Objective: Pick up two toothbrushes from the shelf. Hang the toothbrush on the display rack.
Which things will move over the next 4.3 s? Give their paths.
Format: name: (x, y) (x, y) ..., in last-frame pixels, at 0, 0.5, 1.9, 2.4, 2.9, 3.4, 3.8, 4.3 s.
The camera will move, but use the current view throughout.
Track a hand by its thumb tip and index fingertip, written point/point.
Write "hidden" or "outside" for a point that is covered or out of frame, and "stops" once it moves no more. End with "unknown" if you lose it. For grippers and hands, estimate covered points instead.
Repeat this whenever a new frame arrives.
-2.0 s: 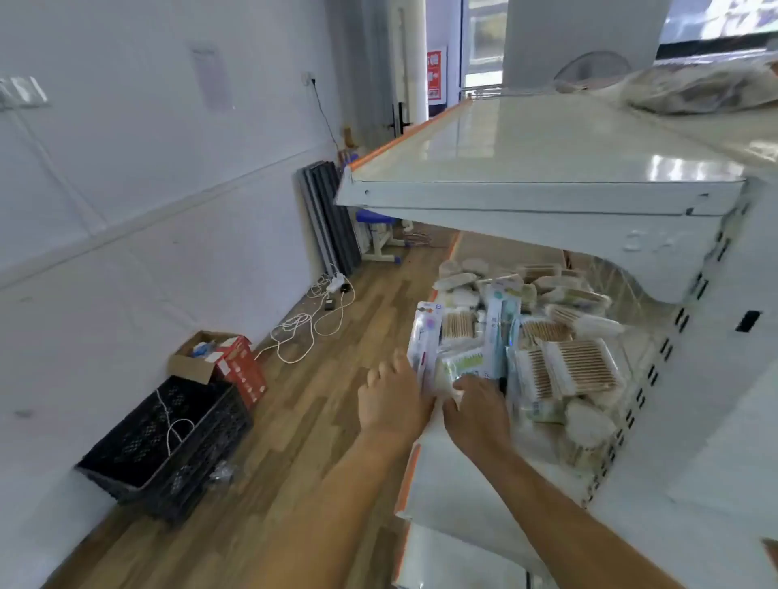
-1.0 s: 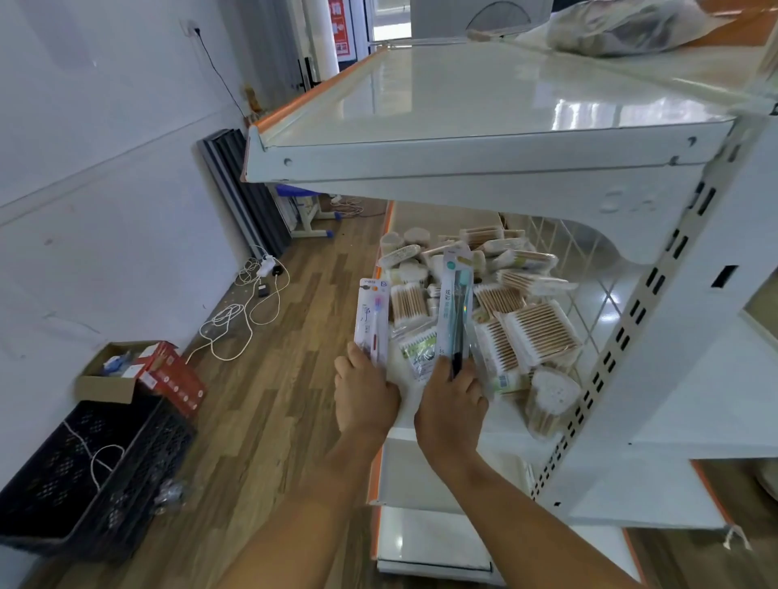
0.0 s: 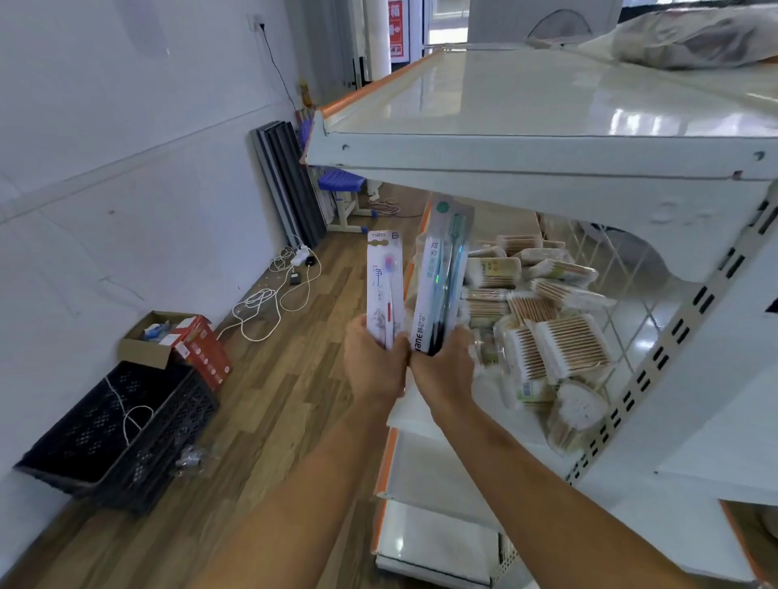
pink-bristled white toothbrush pack: (385, 291) (294, 270) (325, 158) (364, 136) (418, 118) (457, 105) (467, 103) (453, 94)
teal toothbrush pack: (440, 277) (338, 253) (342, 161) (376, 140) (427, 124) (461, 116) (463, 108) (444, 97)
left hand: (401, 332)/(375, 316) (309, 287)/(284, 282) (326, 166)/(322, 164) (364, 143)/(362, 139) (418, 128)/(417, 124) (455, 116)/(452, 110) (461, 113)/(459, 112) (446, 103)/(445, 103)
right hand: (409, 343)/(436, 330) (334, 289)/(340, 284) (337, 180)/(341, 175) (370, 156)/(375, 146) (421, 133)/(427, 128) (456, 119)/(461, 120) (461, 114)/(460, 112) (442, 100)/(446, 103)

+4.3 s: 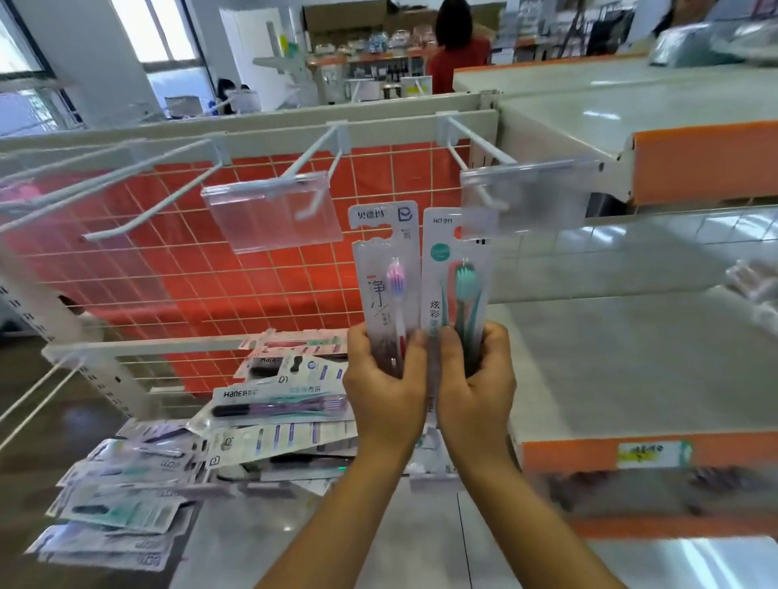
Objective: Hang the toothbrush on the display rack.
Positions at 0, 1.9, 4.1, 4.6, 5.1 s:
pink-bristled white toothbrush pack: (388, 298) (360, 272) hidden hidden (335, 211)
teal toothbrush pack: (458, 310) (441, 208) stops
left hand: (423, 328)/(399, 335) (388, 306)/(365, 319) unknown
right hand: (443, 327)/(451, 321) (440, 244)/(436, 248) (372, 310)/(364, 308) (372, 316)/(363, 314) (339, 332)/(332, 328)

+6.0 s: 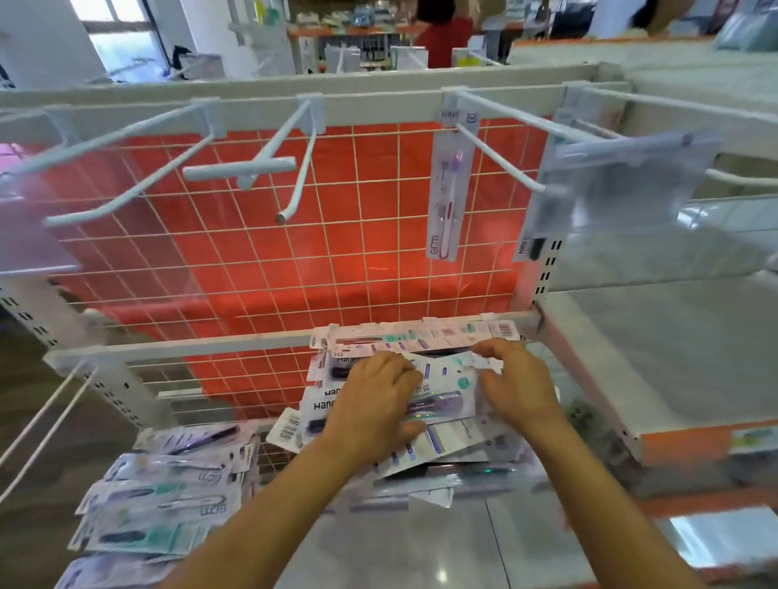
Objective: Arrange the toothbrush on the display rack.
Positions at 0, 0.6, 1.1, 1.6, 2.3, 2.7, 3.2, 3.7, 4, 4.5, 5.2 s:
purple toothbrush pack: (407, 404) (409, 380) (404, 383) (409, 378) (444, 516) (456, 524) (434, 502) (397, 443) (329, 383) (258, 377) (246, 386)
yellow-bristled toothbrush pack: (438, 443) (438, 443) (458, 519) (459, 523) (486, 560) (492, 555) (479, 524) (462, 435) (457, 417) (340, 404) (319, 343)
left hand: (420, 437)/(413, 384) (406, 384)/(409, 380) (383, 390)/(391, 379) (404, 388)/(403, 371) (455, 474)/(467, 488) (468, 481)/(482, 498) (448, 444)/(460, 461) (387, 370)/(410, 372) (322, 344)/(350, 339) (228, 327)/(273, 321) (225, 328)/(259, 330)
right hand: (486, 368)/(474, 343) (457, 370)/(451, 337) (444, 415)/(467, 373) (454, 408)/(461, 408) (456, 409)/(470, 387) (448, 415)/(472, 389) (470, 358)/(475, 339) (450, 343)/(429, 341) (417, 309)/(408, 343) (346, 307)/(300, 308) (379, 311)/(369, 285)

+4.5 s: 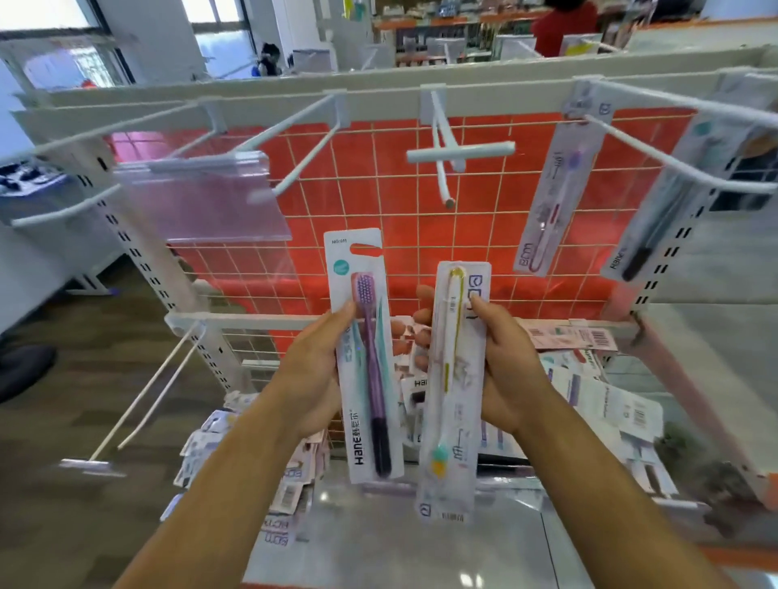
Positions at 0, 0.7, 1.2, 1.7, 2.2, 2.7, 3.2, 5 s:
purple toothbrush pack: (366, 356) (346, 361) (369, 339) (347, 318) (342, 329) (348, 330) (346, 322) (335, 319)
yellow-bristled toothbrush pack: (452, 391) (422, 329) (426, 326) (392, 325) (400, 307) (423, 294) (418, 284) (430, 185)
left hand: (355, 305)/(389, 304) (347, 306)/(370, 311) (390, 312)/(399, 302) (329, 254)/(373, 265) (330, 261)/(371, 284) (339, 269)/(382, 287) (344, 262)/(383, 284) (328, 298)/(364, 277)
right hand: (461, 297)/(415, 294) (488, 304)/(482, 277) (490, 309)/(490, 268) (401, 336)/(418, 338) (403, 322)/(392, 280) (425, 303)/(421, 281) (420, 292)/(415, 273) (432, 189)/(437, 173)

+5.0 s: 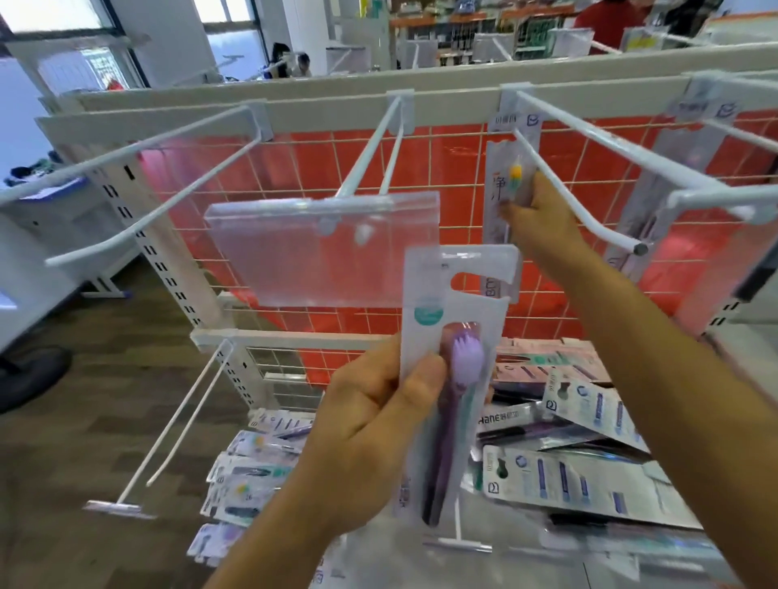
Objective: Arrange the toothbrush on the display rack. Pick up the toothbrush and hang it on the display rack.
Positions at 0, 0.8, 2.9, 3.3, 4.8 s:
purple toothbrush pack: (450, 389) (380, 381) hidden (403, 209) (403, 209)
yellow-bristled toothbrush pack: (583, 485) (583, 485) (583, 485) (583, 485) (619, 485)
blue-and-white toothbrush pack: (604, 410) (604, 410) (604, 410) (604, 410) (771, 444)
left hand: (438, 360)/(483, 333) (380, 325)/(419, 318) unknown
right hand: (502, 203)/(505, 185) (523, 250)/(556, 225) (460, 337)/(448, 336) (506, 366)/(494, 351) (601, 416)/(592, 350)

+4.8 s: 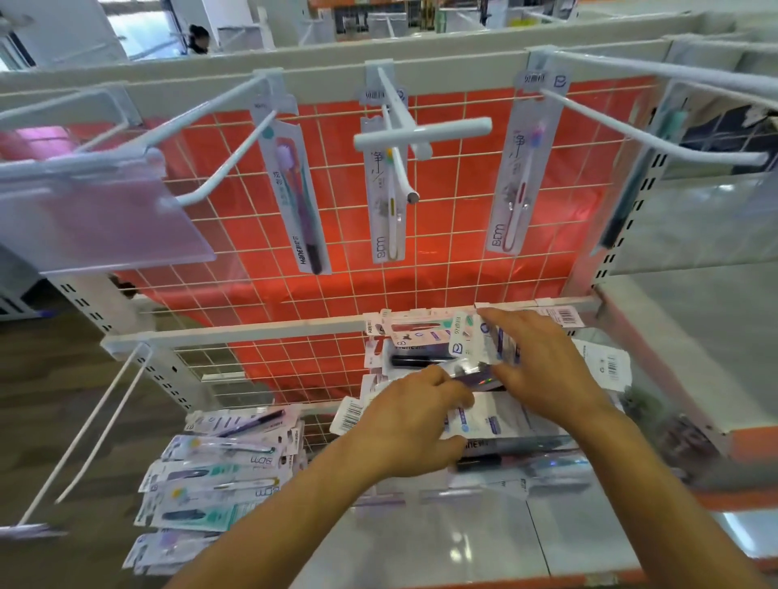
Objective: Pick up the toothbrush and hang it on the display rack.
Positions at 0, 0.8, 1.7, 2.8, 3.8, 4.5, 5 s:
yellow-bristled toothbrush pack: (484, 417) (302, 371) (173, 402) (286, 498) (355, 576) (466, 582) outside
blue-and-white toothbrush pack: (541, 352) (487, 315) (360, 405) (472, 472) (454, 480) (532, 443) (519, 440)
left hand: (468, 430)/(475, 386) (313, 367)/(350, 368) (298, 408)/(319, 356) (301, 513)/(310, 423) (360, 340)/(383, 333) (451, 399)/(456, 360) (428, 382)/(449, 351)
right hand: (492, 365)/(481, 307) (474, 251)/(463, 240) (383, 299)/(360, 302) (492, 350)/(451, 337) (408, 417)/(397, 394) (475, 374)/(474, 349) (474, 388)/(462, 360)

